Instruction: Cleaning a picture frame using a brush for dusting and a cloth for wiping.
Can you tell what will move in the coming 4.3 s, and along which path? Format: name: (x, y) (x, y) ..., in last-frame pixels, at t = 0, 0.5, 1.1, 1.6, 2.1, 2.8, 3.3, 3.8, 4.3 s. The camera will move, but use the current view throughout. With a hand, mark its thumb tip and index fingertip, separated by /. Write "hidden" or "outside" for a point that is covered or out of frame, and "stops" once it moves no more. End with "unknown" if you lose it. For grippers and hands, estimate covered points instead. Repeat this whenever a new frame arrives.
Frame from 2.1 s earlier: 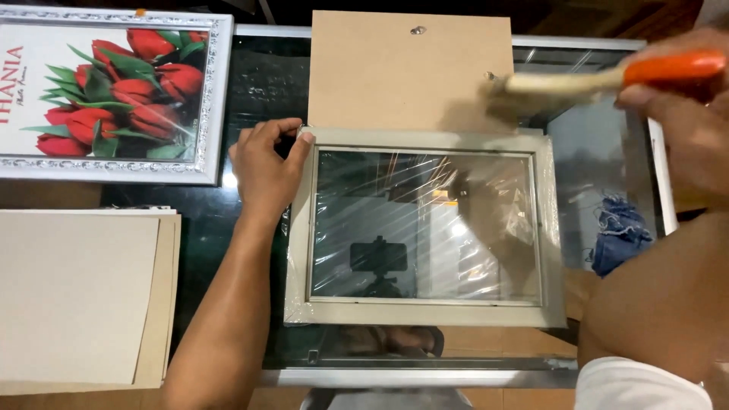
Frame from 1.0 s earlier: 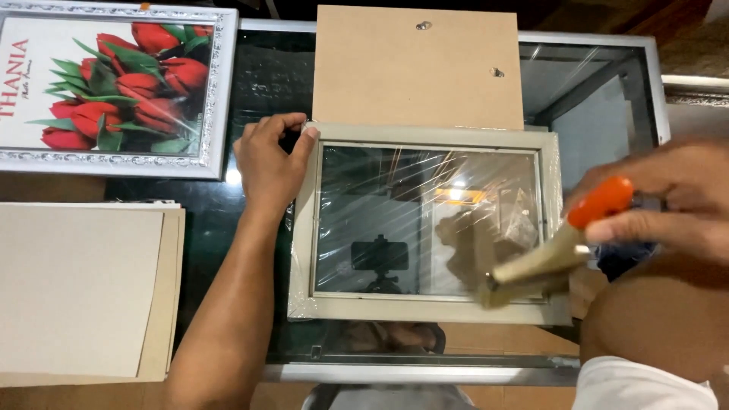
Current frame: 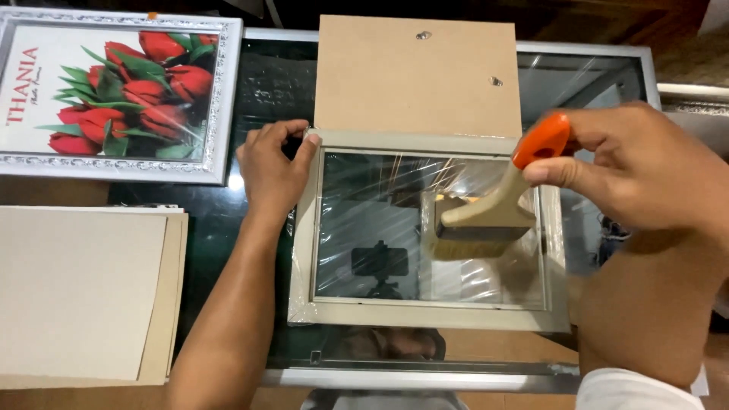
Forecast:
paintbrush with orange-tipped handle: (501, 199) (494, 119) (461, 122) (402, 323) (327, 201) (432, 239) (369, 200) (383, 172) (525, 153)
left hand: (313, 134)/(306, 124) (312, 136)/(304, 125) (313, 134)/(306, 123) (311, 131)/(307, 123) (277, 127)/(281, 103) (370, 176)/(371, 143) (380, 202)/(376, 175) (388, 180)/(379, 163) (523, 147)/(524, 140)
right hand: (538, 172)/(537, 159) (511, 124)/(529, 108) (477, 107)/(487, 94) (435, 313)/(435, 311) (352, 223)/(346, 222) (504, 187)/(489, 192) (546, 172)/(546, 135) (600, 147)/(572, 122) (634, 155)/(589, 125)

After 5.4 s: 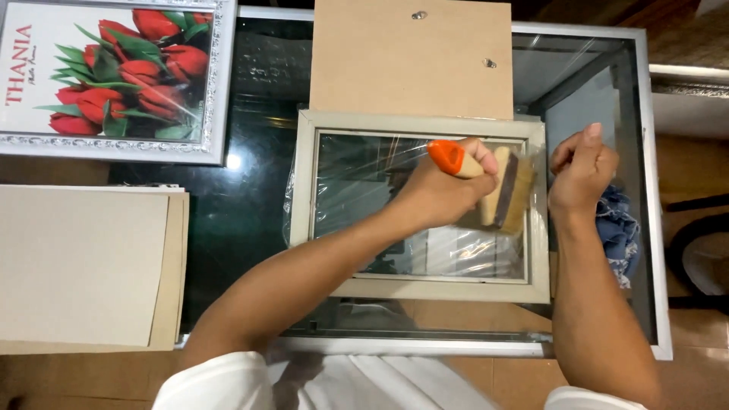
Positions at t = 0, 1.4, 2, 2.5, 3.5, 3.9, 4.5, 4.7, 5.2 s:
paintbrush with orange-tipped handle: (487, 180) (313, 224) (329, 162) (398, 258) (437, 120) (431, 134) (457, 144) (476, 97) (524, 26)
left hand: (486, 182)/(488, 178) (328, 231)/(321, 235) (327, 165)/(336, 148) (400, 258)/(409, 244) (430, 142)/(425, 133) (434, 138)/(437, 126) (463, 150)/(455, 134) (474, 112)/(483, 93) (495, 61)/(506, 38)

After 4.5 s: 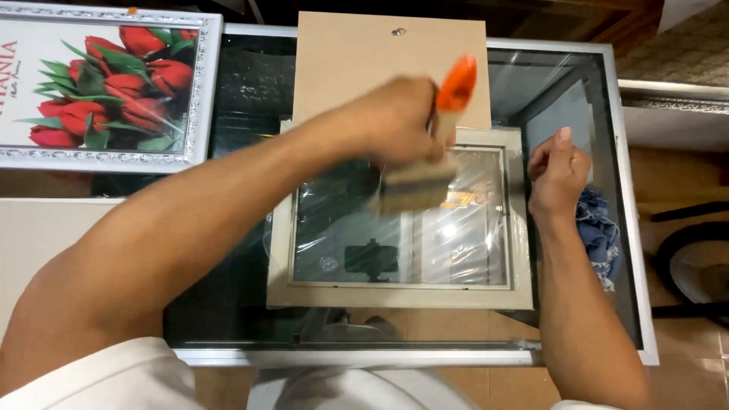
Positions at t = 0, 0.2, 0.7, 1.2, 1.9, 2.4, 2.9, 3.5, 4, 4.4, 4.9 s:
paintbrush with orange-tipped handle: (433, 150) (448, 104) (492, 38) (513, 139) (269, 136) (488, 159) (150, 153) (422, 248) (232, 226) (476, 148) (568, 98)
left hand: (439, 156)/(432, 141) (447, 118)/(455, 100) (466, 71)/(475, 49) (517, 141)/(512, 127) (280, 132)/(282, 114) (484, 153)/(488, 140) (190, 149)/(182, 141) (413, 245)/(415, 234) (237, 222)/(227, 198) (385, 190)/(374, 139) (289, 148)/(278, 125)
right hand: (570, 132)/(537, 166) (570, 133)/(537, 166) (575, 131)/(536, 172) (581, 132)/(540, 165) (577, 135)/(538, 167) (626, 143)/(576, 154) (607, 137)/(565, 155) (610, 133)/(567, 154) (489, 183)/(498, 152) (448, 208)/(496, 136) (560, 122)/(602, 82)

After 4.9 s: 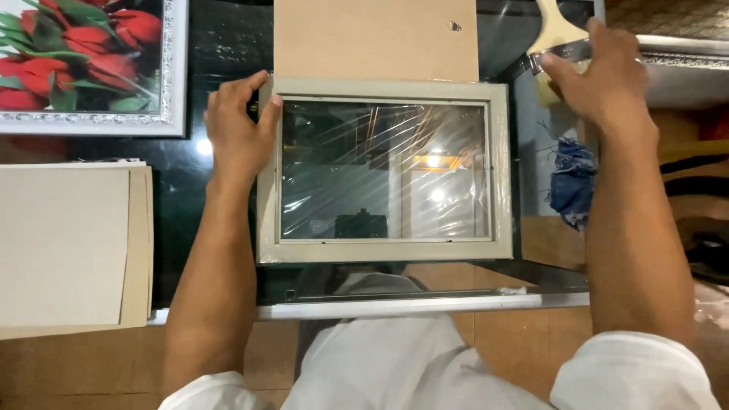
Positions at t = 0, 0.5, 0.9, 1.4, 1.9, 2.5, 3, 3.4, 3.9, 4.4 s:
frayed blue denim cloth: (572, 182) (572, 182) (572, 182) (563, 163) (385, 173) (390, 164) (376, 168) (406, 144) (402, 140) (402, 152)
left hand: (274, 102)/(261, 76) (272, 94)/(258, 75) (272, 93)/(257, 72) (275, 96)/(261, 77) (388, 179)/(380, 143) (368, 152)/(359, 127) (363, 165)/(346, 157) (335, 165)/(330, 154) (385, 203)/(371, 112) (362, 144)/(380, 151)
right hand: (549, 67)/(592, 24) (471, 343)/(460, 347) (447, 304)/(443, 294) (556, 180)/(576, 148) (401, 157)/(399, 121) (419, 152)/(433, 112) (379, 195)/(396, 136) (484, 135)/(482, 117) (448, 185)/(442, 150) (447, 179)/(437, 102)

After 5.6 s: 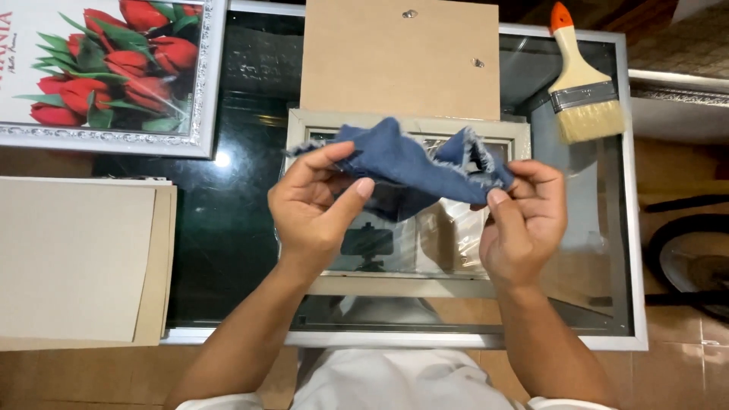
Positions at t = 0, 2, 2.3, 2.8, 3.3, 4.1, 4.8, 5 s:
frayed blue denim cloth: (404, 169) (431, 91) (496, 98) (519, 147) (446, 145) (472, 158) (477, 156) (451, 162)
left hand: (375, 186)/(352, 146) (508, 130)/(494, 16) (515, 163)/(496, 26) (507, 192)/(474, 184) (471, 125)/(433, 88) (463, 173)/(488, 138) (440, 170)/(462, 129) (435, 173)/(437, 140)
right hand: (491, 194)/(509, 170) (613, 1)/(600, 8) (605, 33)/(608, 53) (547, 87)/(542, 34) (501, 117)/(500, 78) (494, 122)/(475, 109) (483, 132)/(474, 108) (502, 130)/(474, 98)

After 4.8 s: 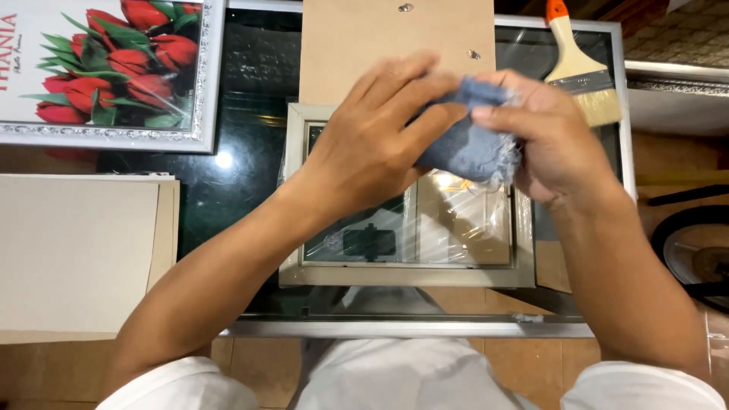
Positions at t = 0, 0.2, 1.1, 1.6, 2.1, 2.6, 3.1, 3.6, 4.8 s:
frayed blue denim cloth: (473, 137) (447, 143) (430, 96) (493, 153) (461, 167) (491, 177) (391, 213) (343, 140) (338, 222)
left hand: (438, 152)/(458, 108) (432, 154)/(434, 120) (429, 118)/(433, 106) (325, 113)/(317, 95) (293, 121)/(287, 109) (314, 117)/(304, 103) (313, 117)/(304, 103) (307, 113)/(306, 103) (303, 112)/(302, 104)
right hand: (479, 113)/(470, 91) (495, 106)/(469, 79) (444, 150)/(464, 87) (508, 162)/(495, 135) (450, 191)/(450, 165) (478, 206)/(476, 188) (399, 217)/(386, 194) (347, 157)/(346, 141) (349, 250)/(336, 240)

